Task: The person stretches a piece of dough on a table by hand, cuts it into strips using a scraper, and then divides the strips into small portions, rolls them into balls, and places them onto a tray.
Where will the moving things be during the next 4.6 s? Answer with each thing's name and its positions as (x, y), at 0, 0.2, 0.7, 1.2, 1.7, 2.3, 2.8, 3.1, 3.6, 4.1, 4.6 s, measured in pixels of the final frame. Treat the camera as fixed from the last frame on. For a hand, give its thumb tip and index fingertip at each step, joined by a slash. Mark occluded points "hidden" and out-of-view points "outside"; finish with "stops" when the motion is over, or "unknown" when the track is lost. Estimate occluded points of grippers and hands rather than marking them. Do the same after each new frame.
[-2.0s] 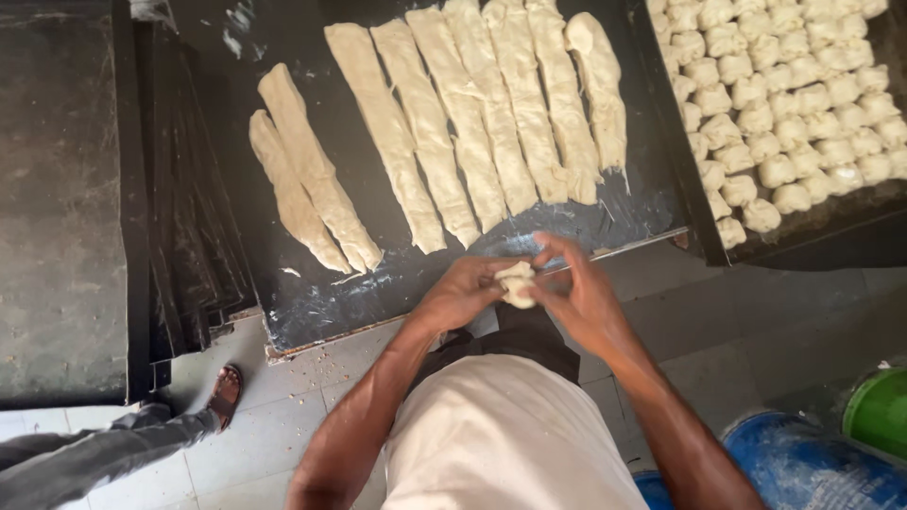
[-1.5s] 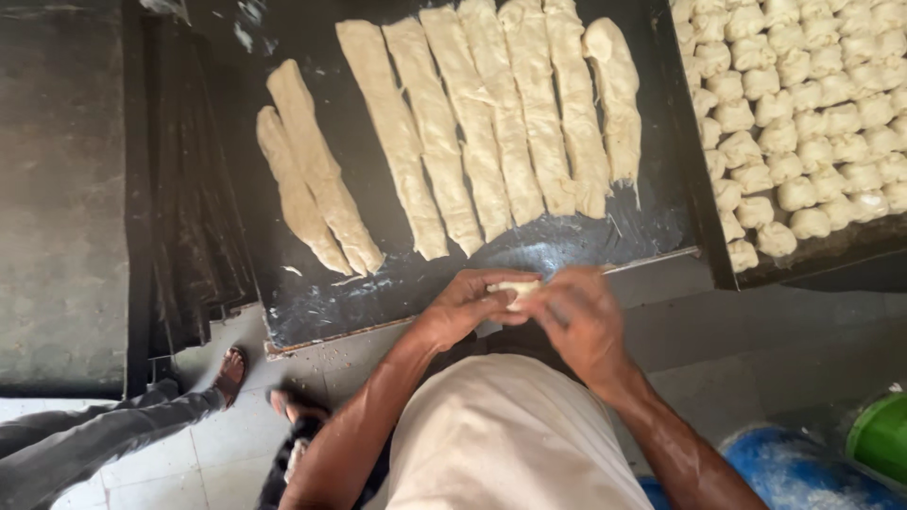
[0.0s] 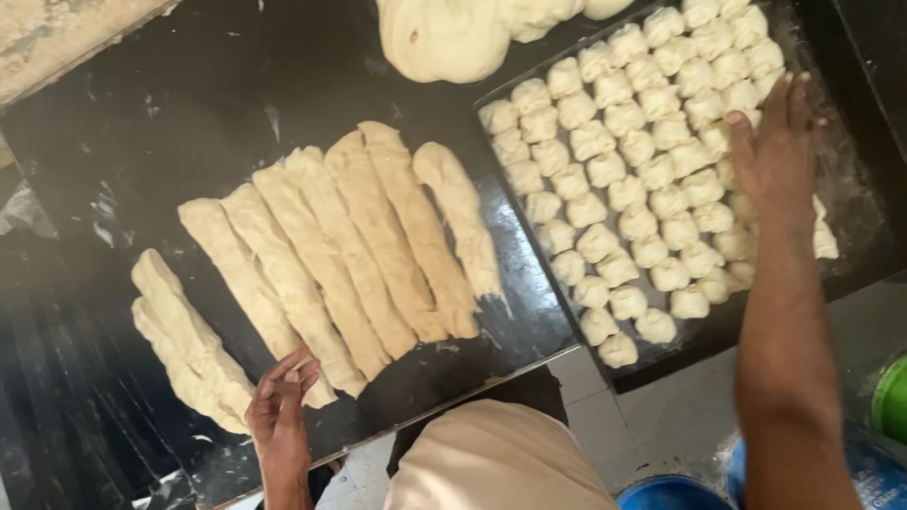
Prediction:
long dough strip: (255, 302) (255, 302) (288, 287) (239, 381) (382, 420) (403, 391) (391, 403) (406, 384) (375, 399) (346, 423) (369, 390)
left hand: (291, 368)/(301, 351) (271, 376)/(279, 358) (214, 413)/(226, 395) (292, 418)/(234, 372) (319, 466)/(283, 415) (425, 405)/(396, 363) (382, 421)/(354, 382) (329, 417)/(326, 393) (277, 440)/(272, 413) (260, 443)/(260, 422) (234, 439)/(237, 427)
right hand: (742, 115)/(805, 77) (719, 111)/(751, 83) (221, 198)/(228, 167) (256, 397)/(259, 344) (525, 388)/(483, 386) (527, 367)/(510, 314) (515, 379)/(521, 310) (446, 403)/(467, 324) (339, 454)/(353, 378) (270, 509)/(287, 422) outside/(251, 439)

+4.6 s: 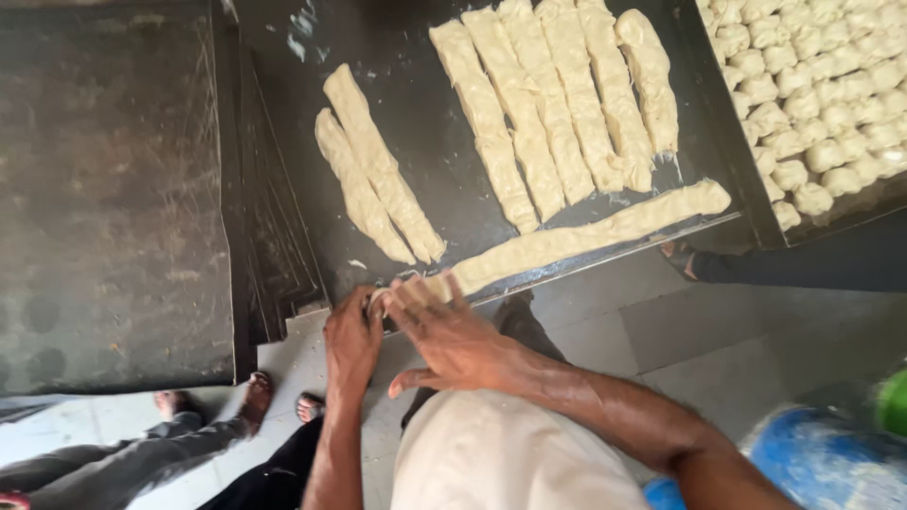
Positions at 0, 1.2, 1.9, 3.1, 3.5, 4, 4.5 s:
long dough strip: (553, 246) (524, 254) (542, 254) (561, 248) (527, 255) (516, 257) (531, 257)
left hand: (377, 300)/(373, 293) (383, 313)/(352, 282) (422, 324)/(383, 275) (429, 296)/(409, 266) (347, 302)/(336, 295) stops
right hand: (398, 393)/(396, 301) (518, 294)/(528, 230) (475, 310)/(489, 240) (650, 227)/(651, 200) (625, 210)/(618, 201) (624, 203)/(620, 195) (617, 204)/(638, 188)

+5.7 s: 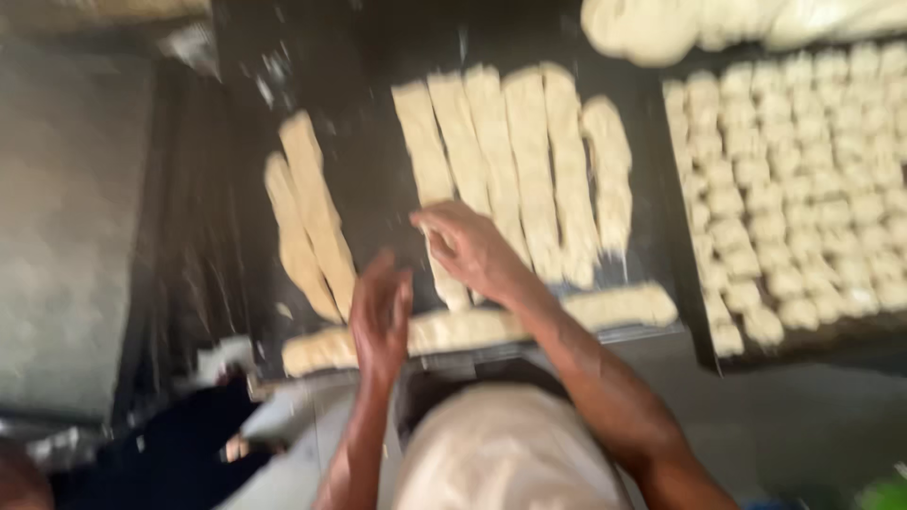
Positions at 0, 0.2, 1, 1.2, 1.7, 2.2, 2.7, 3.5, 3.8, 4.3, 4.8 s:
long dough strip: (479, 329) (479, 329) (467, 318) (475, 325) (487, 315) (459, 320) (474, 302) (468, 323) (467, 328) (455, 336) (433, 333)
left hand: (409, 287)/(394, 265) (459, 277)/(452, 250) (460, 281)/(430, 227) (467, 285)/(441, 231) (461, 306)/(448, 253) (324, 343)/(300, 310) (334, 354)/(314, 306) (303, 323)/(304, 314) (293, 328)/(295, 319) (293, 330)/(291, 321) (292, 318)/(291, 310)
right hand: (435, 235)/(422, 217) (459, 269)/(448, 250) (526, 286)/(549, 231) (514, 298)/(546, 238) (552, 286)/(577, 242) (498, 274)/(520, 226) outside (590, 291)/(615, 262) (590, 297)/(632, 250) (458, 367)/(477, 302) (330, 401)/(334, 341)

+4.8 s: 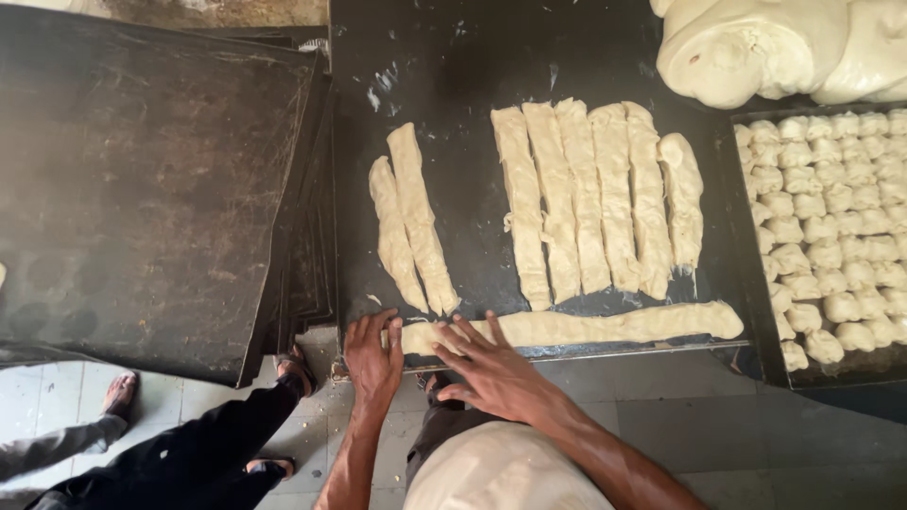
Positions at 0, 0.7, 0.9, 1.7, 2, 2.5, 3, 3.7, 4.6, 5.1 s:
long dough strip: (560, 329) (575, 320) (583, 315) (575, 320) (575, 329) (556, 326) (587, 334) hidden hidden hidden
red-handled metal scraper: hidden hidden hidden (722, 168) (760, 176) (643, 244) (522, 314) (659, 298) (751, 274) (791, 263)
small dough piece: hidden hidden hidden hidden hidden hidden (409, 348) (470, 340) (474, 333) (481, 332)
left hand: (396, 318)/(391, 312) (401, 315)/(397, 311) (404, 312)/(400, 308) (408, 317)/(403, 313) (413, 347)/(412, 323) (428, 371)/(402, 337) (405, 360)/(397, 329) (486, 358)/(474, 315) (486, 344)/(474, 315) (494, 345)/(479, 307)
right hand: (444, 399)/(441, 341) (622, 325)/(626, 295) (583, 324)/(577, 301) (679, 185)/(715, 129) (707, 186)/(742, 149) (420, 340)/(413, 302) (515, 324)/(519, 287) (647, 300)/(666, 266) (741, 274)/(766, 245) (788, 259)/(810, 231)

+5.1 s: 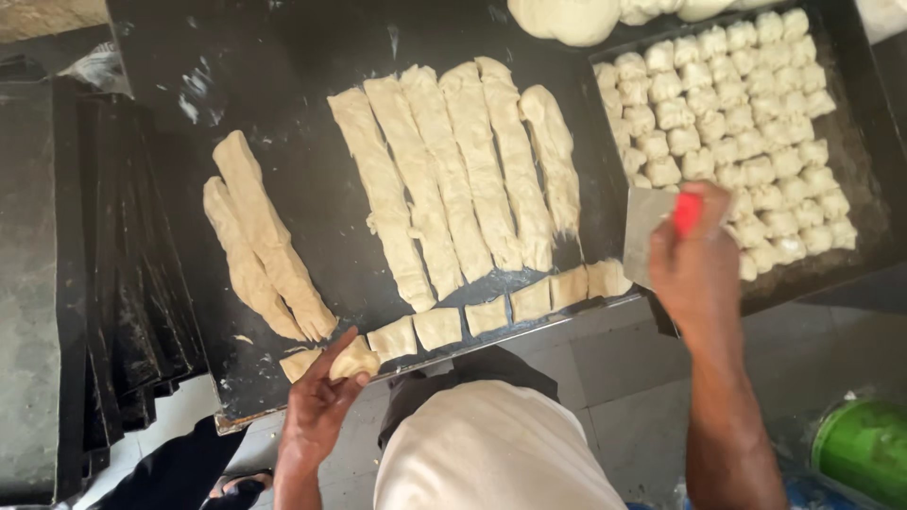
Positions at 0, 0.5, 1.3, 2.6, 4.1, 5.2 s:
red-handled metal scraper: (660, 229) (854, 6) hidden hidden hidden hidden
small dough piece: (353, 363) (380, 348) (382, 322) (360, 328) (743, 244) hidden
small dough piece: (609, 278) (609, 278) (679, 275) hidden hidden hidden
small dough piece: (570, 288) (570, 288) (570, 288) (570, 288) (570, 288) (594, 279)
small dough piece: (531, 300) (531, 300) (531, 300) (531, 300) (531, 300) (539, 283)
left hand: (367, 375)/(350, 334) (390, 360)/(385, 332) (393, 330)/(386, 304) (365, 329)/(381, 307) (566, 267)/(586, 248) (524, 280)/(532, 261)
right hand: (657, 225)/(677, 190) (858, 59)/(832, 42) (674, 275)/(678, 234) (370, 355)/(343, 337) (802, 247)/(744, 239) (577, 296)/(587, 287)

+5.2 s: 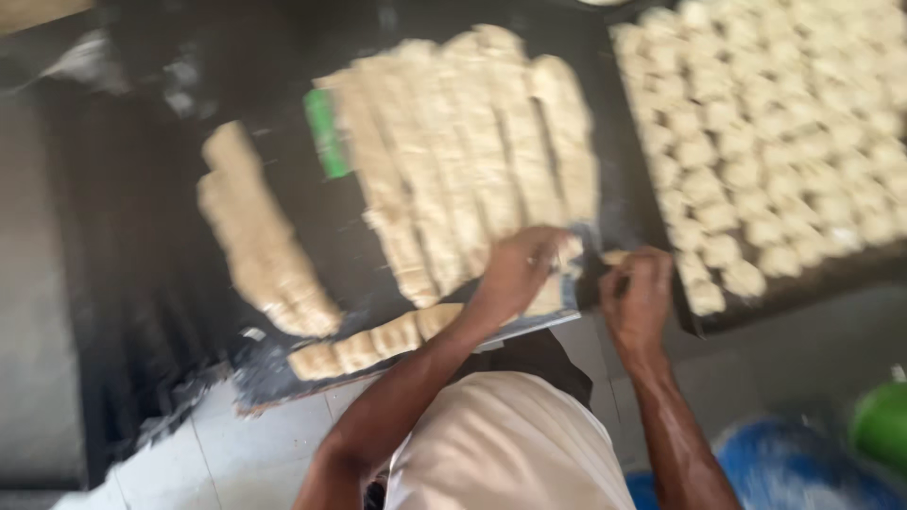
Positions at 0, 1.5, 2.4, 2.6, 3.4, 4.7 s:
small dough piece: (618, 259) (337, 311) (632, 235) (732, 199) hidden hidden
small dough piece: (544, 296) (544, 296) (544, 296) (544, 296) (531, 269) (320, 318)
left hand: (544, 253)/(553, 233) (373, 320)/(381, 290) (589, 252)/(612, 234) (601, 208)/(632, 184) (520, 310)/(522, 264) (341, 303)/(364, 275)
right hand: (603, 271)/(615, 262) (394, 300)/(390, 263) (598, 268)/(612, 236) (720, 235)/(720, 198) (542, 298)/(536, 274) (373, 330)/(344, 313)

